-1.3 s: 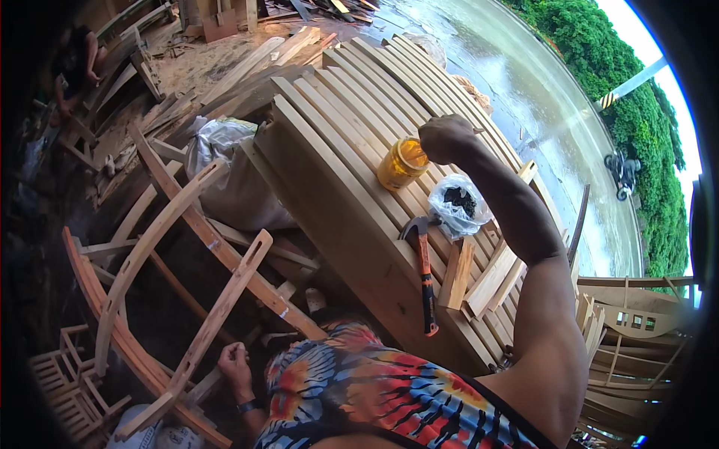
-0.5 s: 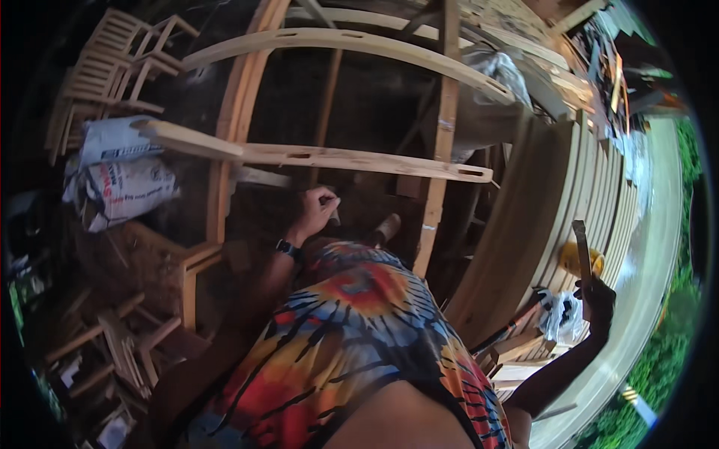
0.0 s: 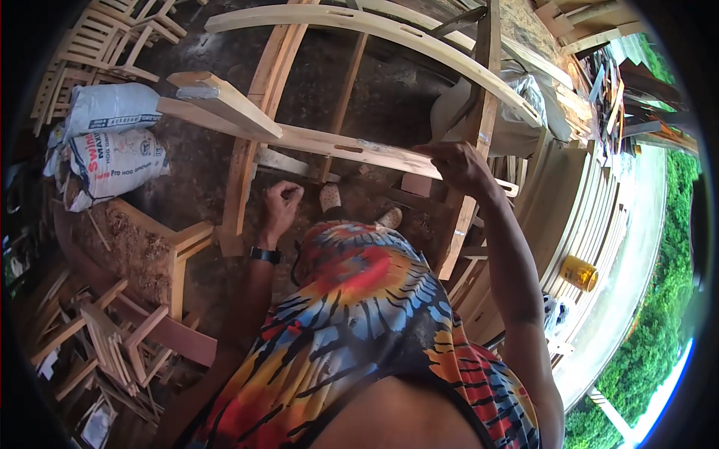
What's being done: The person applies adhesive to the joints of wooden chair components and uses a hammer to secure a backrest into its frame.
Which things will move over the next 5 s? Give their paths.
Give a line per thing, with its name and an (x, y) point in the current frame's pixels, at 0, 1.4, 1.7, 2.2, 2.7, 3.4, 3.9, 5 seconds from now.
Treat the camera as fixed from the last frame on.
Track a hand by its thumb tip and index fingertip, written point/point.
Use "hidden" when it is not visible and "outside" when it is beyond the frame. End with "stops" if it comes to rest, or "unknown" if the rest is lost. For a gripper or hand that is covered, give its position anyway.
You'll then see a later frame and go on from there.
flat wooden glue stick: (438, 152) (387, 156) (405, 155) (393, 163) (393, 154) (412, 159) (510, 183) (540, 200)
left hand: (302, 190)/(299, 190) (308, 161)/(306, 167) (303, 162)/(301, 169) (298, 163)/(296, 170) (293, 172)/(291, 178) (307, 174)/(306, 148) (314, 170)/(316, 150) (432, 174)/(432, 161)
right hand: (437, 162)/(422, 149) (412, 162)/(394, 152) (427, 165)/(416, 145) (408, 174)/(405, 160) (401, 164)/(401, 158) (406, 169)/(408, 168) (526, 201)/(518, 191) (531, 199)/(526, 196)

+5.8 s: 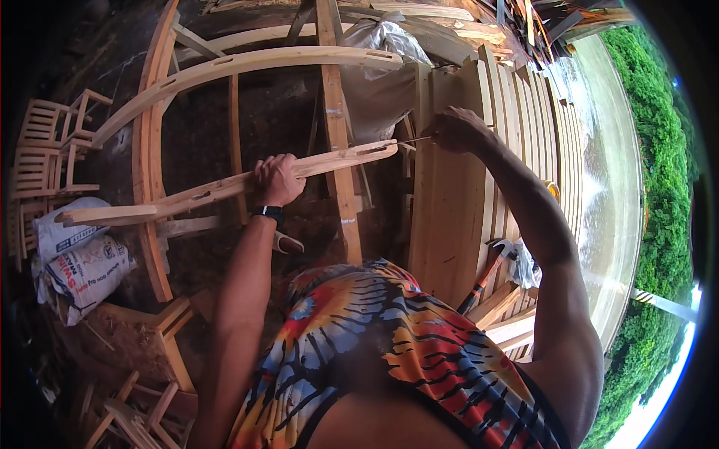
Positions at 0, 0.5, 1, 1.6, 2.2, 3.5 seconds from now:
flat wooden glue stick: (429, 137) (434, 135) (433, 141) (443, 134) (439, 137) (596, 246)
left hand: (299, 178)/(294, 163) (300, 176)/(293, 167) (299, 177)/(293, 165) (299, 175)/(293, 166) (299, 176)/(292, 165) (286, 175)/(274, 159)
right hand: (438, 137)/(433, 138) (434, 134)/(422, 133) (423, 143)/(410, 140) (443, 140)/(432, 139) (420, 142)/(422, 144) (668, 266)/(678, 261)

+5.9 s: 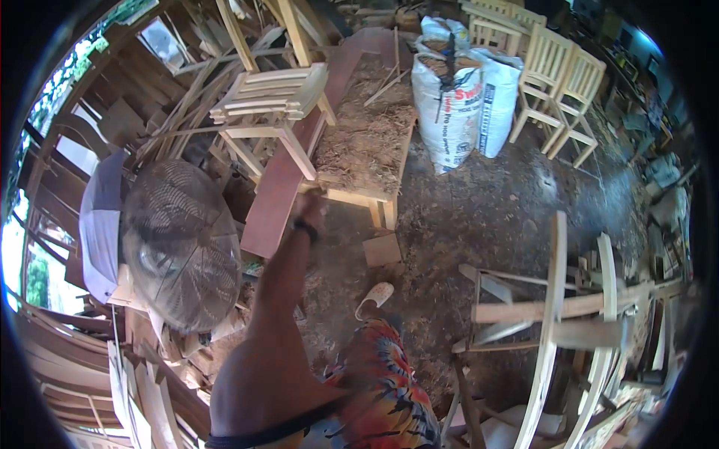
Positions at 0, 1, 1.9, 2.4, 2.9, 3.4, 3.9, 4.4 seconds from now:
slatted wooden chair backrest: (271, 92) (273, 79) (529, 207) (508, 310) (443, 254) (461, 276) (426, 160) (352, 166)
left hand: (317, 187)/(324, 188) (264, 88)/(273, 97) (448, 249)/(448, 238) (412, 296)/(428, 292) (388, 269)/(393, 273) (375, 201)/(394, 194) (300, 104)/(331, 104) (269, 124)/(342, 154)
right hand: outside (502, 289)/(509, 281) (581, 282)/(627, 254) (642, 202)/(661, 212) (564, 164)/(592, 172) (462, 44)/(576, 55) (411, 264)/(456, 261) (423, 286)/(500, 282)

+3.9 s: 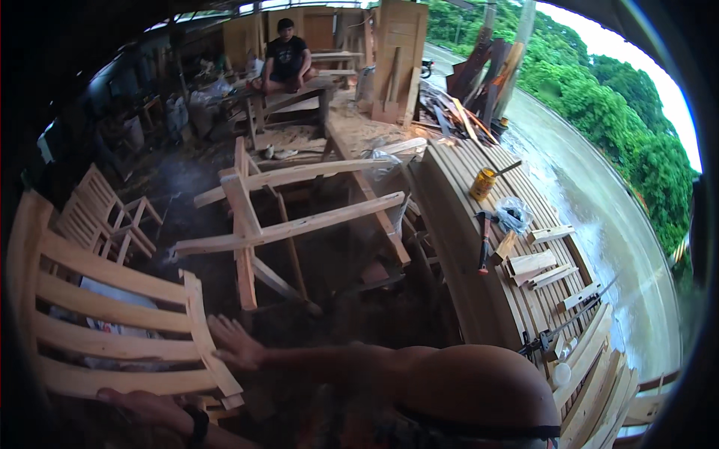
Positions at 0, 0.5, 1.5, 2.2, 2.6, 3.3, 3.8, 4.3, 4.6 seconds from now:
slatted wooden chair backrest: (118, 320) (126, 360) (160, 330) (190, 323) (188, 342) (296, 296) (368, 261) (367, 199) (369, 194)
left hand: (102, 386)/(108, 383) (115, 414)/(132, 378) (170, 387)/(185, 368) (199, 356)/(213, 356) (176, 363)/(204, 357) (282, 344)/(278, 345) (335, 288)/(328, 288) (344, 223)/(334, 221) (328, 230)/(326, 224)
right hand: (215, 352)/(210, 320) (201, 336)/(189, 286) (228, 317)/(232, 278) (227, 249)/(236, 213) (222, 274)/(231, 234) (399, 277)/(403, 262) (507, 241)/(514, 232) (518, 227)/(523, 222) (525, 192)/(529, 187)

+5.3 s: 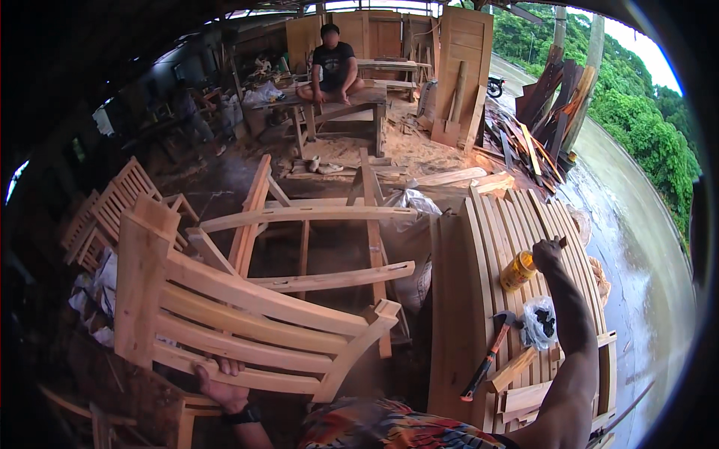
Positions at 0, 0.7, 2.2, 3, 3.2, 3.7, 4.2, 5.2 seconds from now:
flat wooden glue stick: (548, 249) (557, 264) (353, 263) (352, 311) (389, 298) (390, 304) (382, 291) (469, 253)
slatted wooden chair backrest: (247, 314) (226, 307) (188, 271) (193, 279) (195, 274) (214, 285) (245, 304) (345, 244)
left hand: (193, 369)/(208, 351) (178, 357)/(195, 344) (153, 318)/(160, 316) (158, 315)/(162, 312) (162, 314)/(166, 311) (177, 316)/(191, 311) (221, 330)/(229, 306) (334, 263)/(340, 259)
right hand: (539, 256)/(539, 255) (566, 271)/(562, 268) (350, 308)/(358, 274) (349, 334)/(353, 304) (384, 321)/(385, 289) (343, 309)/(363, 277) (353, 300)/(357, 288) (462, 240)/(458, 238)

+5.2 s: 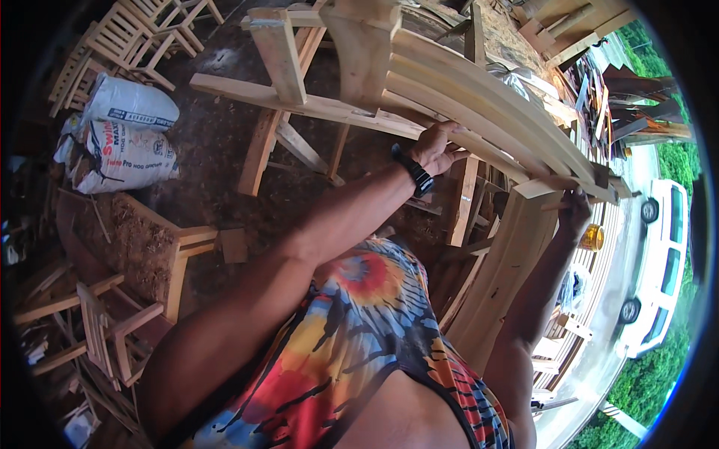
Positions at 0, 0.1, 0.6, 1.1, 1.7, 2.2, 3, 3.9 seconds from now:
flat wooden glue stick: (579, 203) (583, 180) (568, 147) (566, 133) (542, 121) (543, 129) (568, 147) (561, 142)
slatted wooden chair backrest: (472, 107) (455, 96) (448, 113) (449, 112) (448, 115) (466, 107) (455, 105) (458, 101)
left hand: (462, 126)/(464, 123) (453, 121)/(454, 119) (440, 123)/(438, 117) (433, 120)/(431, 115) (451, 135)/(447, 141) (496, 111)/(488, 96) stops
right hand: (580, 188)/(576, 180) (573, 164)/(572, 164) (554, 141)/(556, 138) (546, 132)/(547, 126) (524, 123)/(524, 116) (533, 128)/(536, 121) (568, 162)/(570, 149) (561, 160)/(562, 144)

